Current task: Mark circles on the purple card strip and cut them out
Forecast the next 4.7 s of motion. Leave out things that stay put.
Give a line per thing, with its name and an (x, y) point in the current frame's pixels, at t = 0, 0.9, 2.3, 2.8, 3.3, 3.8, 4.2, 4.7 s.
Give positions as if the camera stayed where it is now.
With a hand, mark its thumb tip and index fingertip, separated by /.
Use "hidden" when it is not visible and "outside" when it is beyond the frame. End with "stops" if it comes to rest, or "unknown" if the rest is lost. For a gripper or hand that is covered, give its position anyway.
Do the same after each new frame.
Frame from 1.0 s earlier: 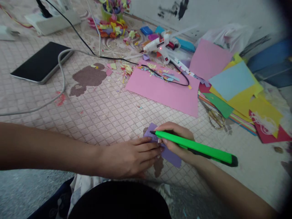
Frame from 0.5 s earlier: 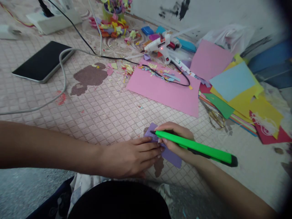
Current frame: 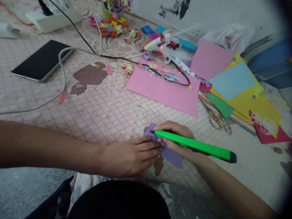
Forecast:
green utility knife: (193, 145) (195, 147) (197, 148) (194, 149) (194, 149) (193, 152) (197, 149) (195, 150)
purple card strip: (163, 145) (163, 145) (163, 143) (163, 142) (163, 142) (162, 142) (163, 139) (163, 138)

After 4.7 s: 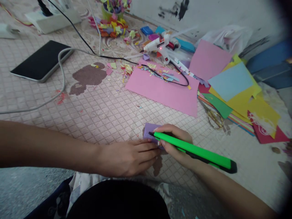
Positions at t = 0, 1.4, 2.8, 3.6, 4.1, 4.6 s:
green utility knife: (193, 150) (193, 149) (199, 148) (204, 146) (225, 146) (204, 145)
purple card strip: (162, 138) (161, 138) (161, 137) (160, 133) stops
left hand: (148, 172)/(157, 161) (149, 173)/(158, 161) (149, 172)/(158, 160) (150, 169)/(159, 159) (145, 134)/(160, 135) (145, 130)/(160, 131)
right hand: (162, 139)/(156, 133) (161, 139)/(156, 133) (164, 138)/(160, 131) (171, 134)/(168, 126) (186, 131)/(187, 121) (170, 144)/(163, 133)

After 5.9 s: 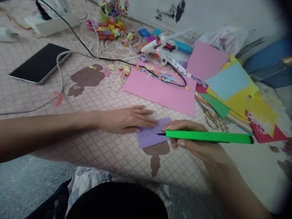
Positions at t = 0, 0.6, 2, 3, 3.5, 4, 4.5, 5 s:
green utility knife: (206, 137) (185, 144) (182, 149) (184, 151) (183, 151) (183, 152) (188, 149) (197, 143)
right hand: (176, 141)/(171, 129) (153, 138)/(149, 133) (151, 138)/(146, 135) (152, 140)/(147, 135) (151, 140)/(147, 135) (151, 141)/(147, 135) (155, 139)/(150, 133) (167, 139)/(160, 129)

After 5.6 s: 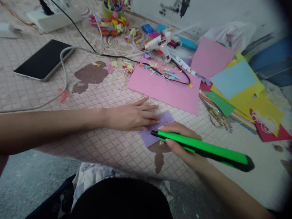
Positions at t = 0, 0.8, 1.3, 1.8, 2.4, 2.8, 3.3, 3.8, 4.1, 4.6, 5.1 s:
green utility knife: (202, 147) (192, 146) (190, 146) (190, 147) (189, 150) (192, 146) (191, 149) (191, 150) (191, 150) (190, 151) (196, 150)
right hand: (166, 139)/(160, 131) (160, 140)/(155, 134) (158, 139)/(153, 135) (158, 140)/(152, 135) (157, 140)/(150, 136) (160, 139)/(154, 135) (159, 139)/(153, 135) (158, 140)/(153, 136) (159, 140)/(152, 136) (158, 139)/(152, 136) (161, 140)/(156, 134)

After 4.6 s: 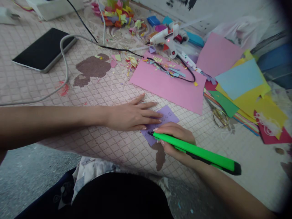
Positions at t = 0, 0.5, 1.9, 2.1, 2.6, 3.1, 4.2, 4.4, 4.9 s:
green utility knife: (194, 150) (200, 149) (196, 155) (204, 151) (199, 153) stops
right hand: (161, 137)/(155, 133) (163, 138)/(159, 132) (162, 140)/(155, 136) (166, 138)/(161, 132) stops

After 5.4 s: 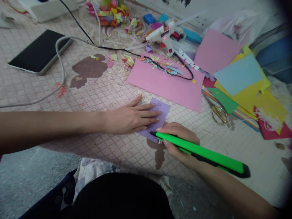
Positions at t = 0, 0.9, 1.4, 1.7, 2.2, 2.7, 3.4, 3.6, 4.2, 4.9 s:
green utility knife: (200, 151) (198, 150) (197, 153) (202, 150) (199, 151) (197, 152) (203, 148) (203, 148) (210, 146) (208, 146)
left hand: (147, 127)/(160, 124) (146, 128)/(156, 121) (147, 129)/(157, 121) (146, 128)/(156, 122) (147, 128)/(156, 122) (147, 128)/(156, 122) (146, 129)/(161, 124) (148, 129)/(161, 124) (152, 123)/(167, 127) (157, 124)/(164, 126)
right hand: (163, 138)/(158, 133) (163, 137)/(158, 133) (162, 139)/(155, 135) (165, 137)/(160, 132) (163, 138)/(158, 133) (163, 138)/(157, 134) (166, 136)/(160, 132) (166, 135)/(161, 132) (175, 132)/(168, 129) (172, 136)/(166, 131)

